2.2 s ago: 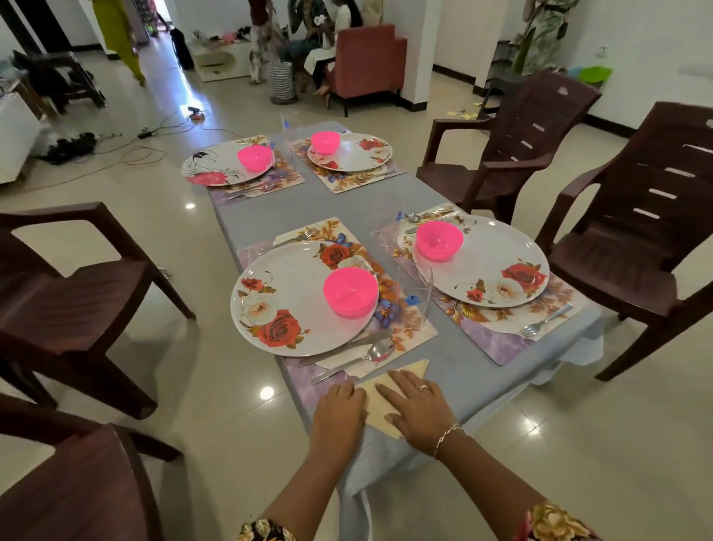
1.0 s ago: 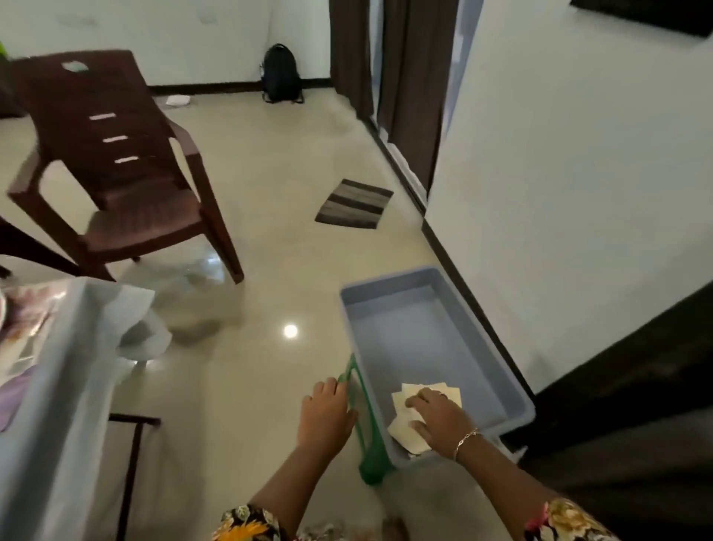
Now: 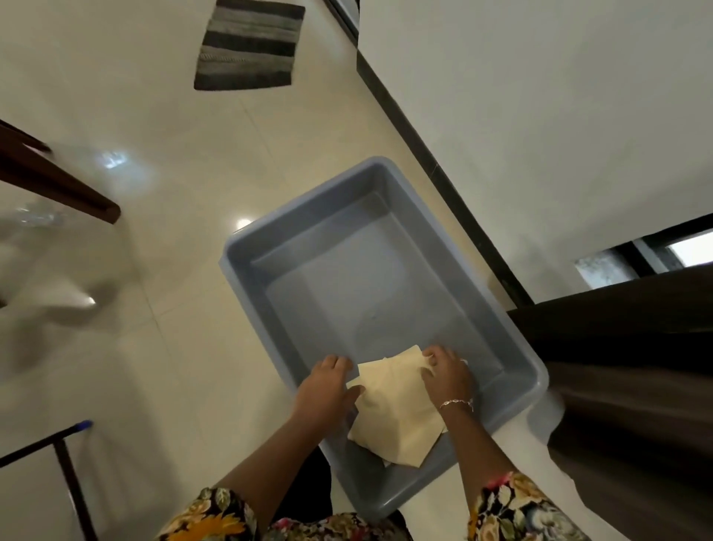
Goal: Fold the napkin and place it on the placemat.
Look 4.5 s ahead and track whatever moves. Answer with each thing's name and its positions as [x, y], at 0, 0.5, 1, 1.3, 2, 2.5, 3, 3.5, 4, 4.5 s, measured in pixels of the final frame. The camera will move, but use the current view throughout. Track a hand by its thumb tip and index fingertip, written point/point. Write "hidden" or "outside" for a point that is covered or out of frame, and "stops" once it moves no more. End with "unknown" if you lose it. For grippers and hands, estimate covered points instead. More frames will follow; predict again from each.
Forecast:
cream paper napkin: [396, 406] [397, 403] [377, 449] outside hidden hidden hidden hidden hidden hidden
left hand: [364, 377]/[353, 353] [360, 375]/[348, 355] [346, 446]/[292, 328] outside unknown
right hand: [423, 369]/[426, 357] [412, 379]/[414, 377] [363, 466]/[377, 462] outside unknown

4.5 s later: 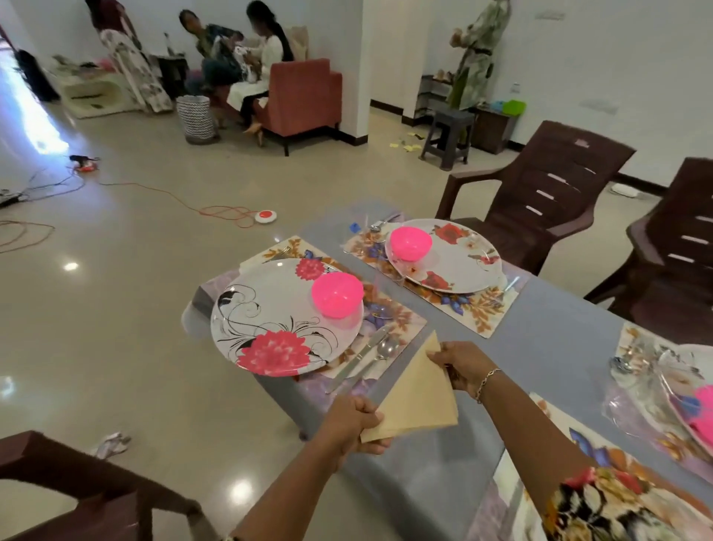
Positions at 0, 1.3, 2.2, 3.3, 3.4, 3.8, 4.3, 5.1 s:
left hand: [380, 418]/[380, 418] [480, 465]/[467, 456] unknown
right hand: [426, 356]/[429, 359] [546, 482]/[545, 469] unknown

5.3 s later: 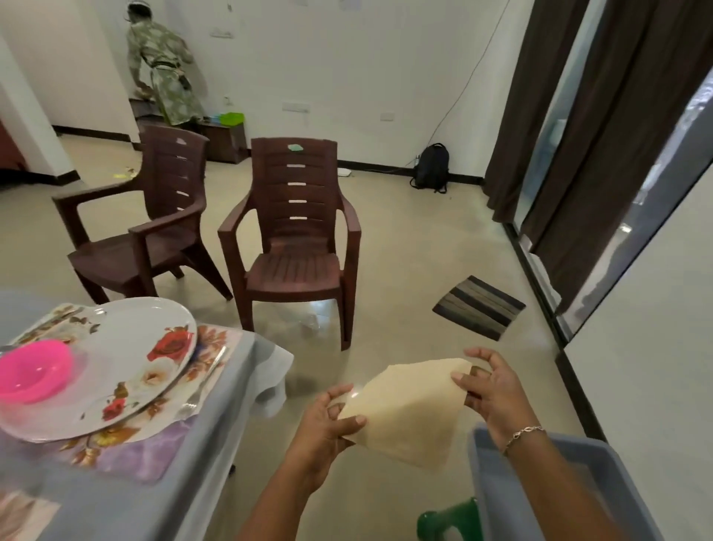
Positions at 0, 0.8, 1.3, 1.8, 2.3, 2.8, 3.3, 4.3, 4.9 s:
cream paper napkin: [408, 409] [322, 288] [350, 221] [275, 194] [198, 190] [141, 187] [69, 228] outside [34, 253]
left hand: [372, 426]/[355, 389] [282, 294]/[285, 289] [321, 234]/[324, 229] [269, 207]/[285, 212] [195, 195]/[191, 193] [130, 194]/[123, 193] [43, 252]/[42, 249] outside [120, 299]/[117, 294]
right hand: [452, 378]/[461, 354] [360, 279]/[352, 257] [378, 208]/[377, 202] [285, 178]/[283, 178] [239, 187]/[224, 180] [149, 186]/[146, 184] [77, 236]/[76, 233] outside [86, 294]/[81, 297]

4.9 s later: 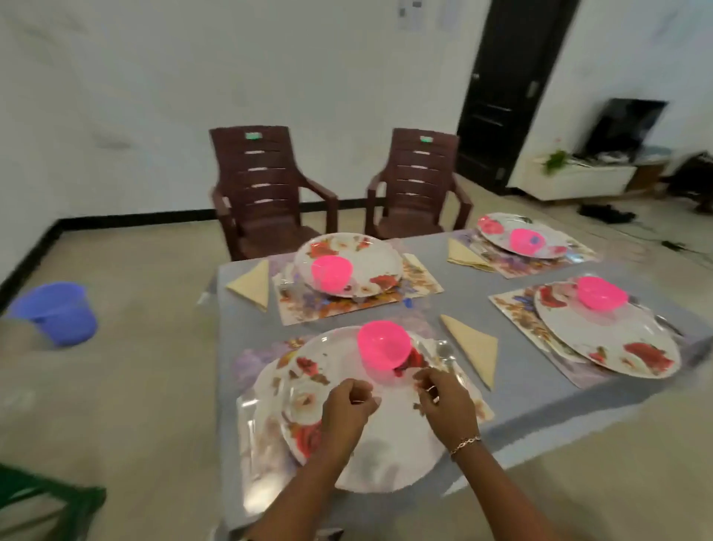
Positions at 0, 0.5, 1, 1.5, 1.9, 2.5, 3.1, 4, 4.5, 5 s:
cream paper napkin: hidden outside outside outside outside outside outside [402, 409] [659, 448] outside
left hand: [376, 399]/[374, 392] outside outside outside outside outside outside [350, 395]/[355, 387] [551, 379]/[580, 391] [635, 339]/[649, 362]
right hand: [423, 389]/[415, 380] [75, 473]/[43, 479] outside outside outside outside outside [472, 430]/[481, 430] outside outside

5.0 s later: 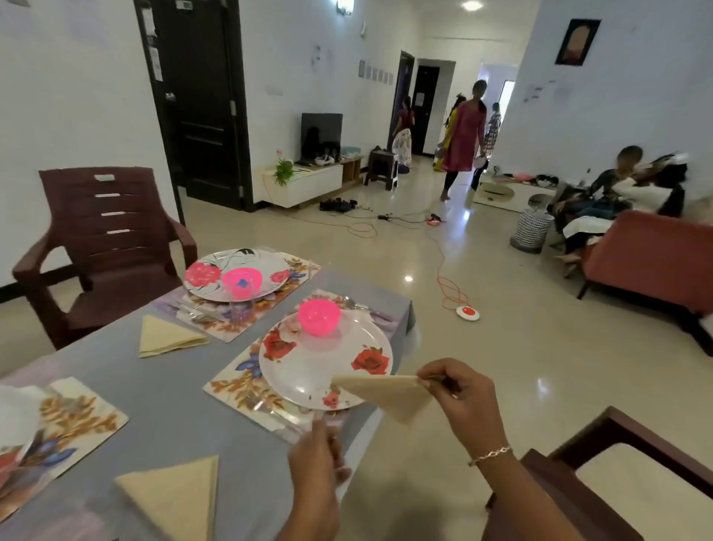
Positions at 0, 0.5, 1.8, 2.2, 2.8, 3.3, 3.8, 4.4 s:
cream paper napkin: [388, 394] [427, 322] [371, 293] stops
left hand: [322, 410]/[342, 431] [422, 330]/[426, 318] [356, 290]/[354, 280] [306, 362]/[310, 353] outside outside outside outside
right hand: [427, 381]/[419, 379] [478, 331]/[473, 320] [387, 293]/[387, 292] [328, 346]/[325, 343] outside outside outside outside

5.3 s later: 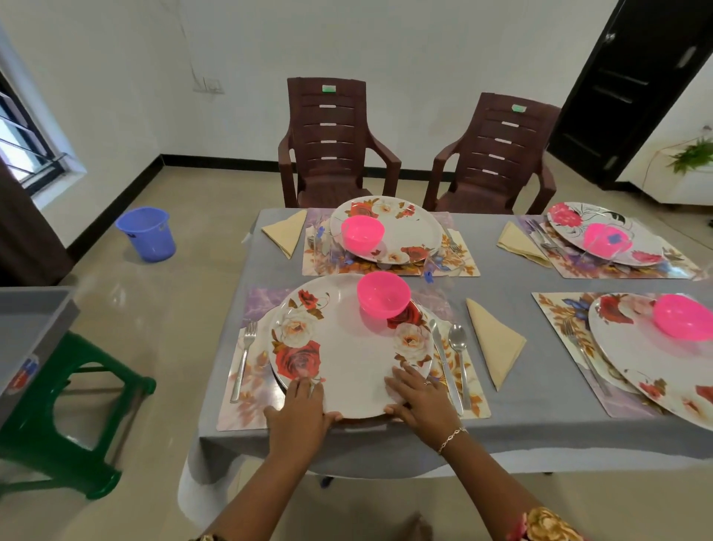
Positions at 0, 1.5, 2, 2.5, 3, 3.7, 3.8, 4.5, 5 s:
white plate with red roses: [657, 355] [657, 355] [657, 355] [657, 355] [664, 366] [652, 361] [652, 360] [649, 347] [642, 346]
left hand: [340, 405]/[321, 373] [398, 375]/[391, 332] [503, 441]/[511, 374] [694, 490]/[686, 424] outside/[685, 406] [707, 435]/[667, 402] [708, 432]/[667, 400] outside/[680, 374] [691, 408]/[675, 373]
right hand: [380, 402]/[386, 380] [472, 360]/[468, 322] [569, 425]/[565, 408] outside outside outside/[702, 383] outside/[701, 382] outside/[701, 378] outside/[702, 380]

